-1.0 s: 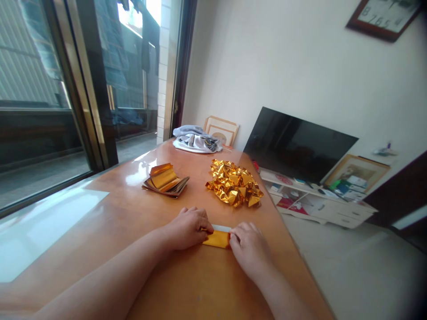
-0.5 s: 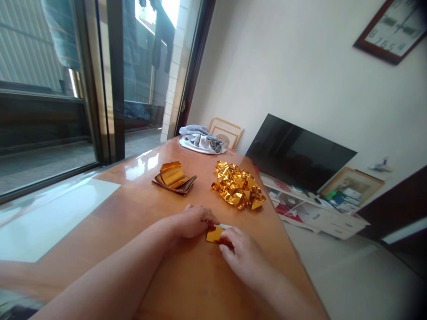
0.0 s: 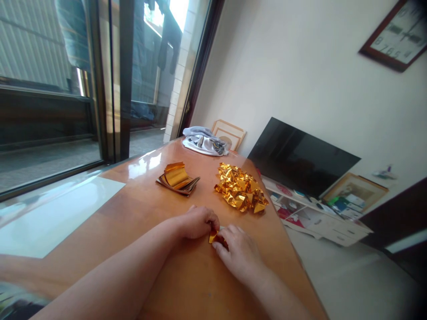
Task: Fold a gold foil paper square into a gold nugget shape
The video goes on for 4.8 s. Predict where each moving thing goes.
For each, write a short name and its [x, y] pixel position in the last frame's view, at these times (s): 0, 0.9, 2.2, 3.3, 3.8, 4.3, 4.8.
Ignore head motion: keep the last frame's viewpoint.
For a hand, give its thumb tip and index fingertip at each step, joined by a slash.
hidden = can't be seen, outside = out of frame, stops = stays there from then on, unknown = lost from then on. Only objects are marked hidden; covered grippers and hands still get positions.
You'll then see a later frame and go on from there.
gold foil paper sheet: [216, 238] [218, 240] [219, 231] [228, 233] stops
left hand: [209, 229]/[218, 234] [210, 235]/[216, 236] [213, 228]/[213, 229] [215, 226]/[212, 228] [216, 225]/[212, 227] [215, 221]/[212, 226] [215, 225]/[213, 226]
right hand: [217, 243]/[219, 241] [219, 245]/[218, 240] [227, 235]/[226, 242] [226, 253]/[220, 236] stops

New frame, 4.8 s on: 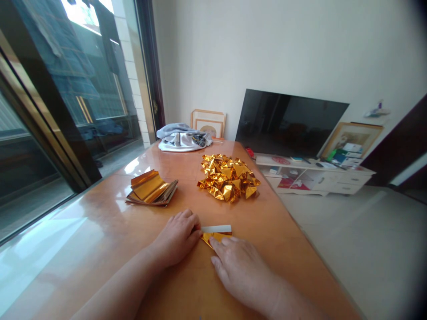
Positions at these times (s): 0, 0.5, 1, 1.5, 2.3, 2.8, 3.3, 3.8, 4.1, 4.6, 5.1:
left hand: [200, 231]/[198, 233] [208, 236]/[214, 241] [207, 238]/[213, 239] [209, 239]/[213, 239] [201, 237]/[206, 228] [197, 235]/[205, 226] [191, 233]/[203, 225] [210, 238]/[215, 244] [215, 255]/[213, 245] [216, 245]/[213, 245] [215, 242]/[210, 244]
right hand: [215, 259]/[209, 243] [216, 257]/[210, 245] [219, 264]/[211, 249] [220, 270]/[215, 258] [220, 270]/[217, 261] [220, 269]/[217, 261] [220, 269]/[217, 261] [221, 267]/[215, 260] [237, 231]/[237, 238] [230, 259]/[227, 244] [237, 247]/[226, 243]

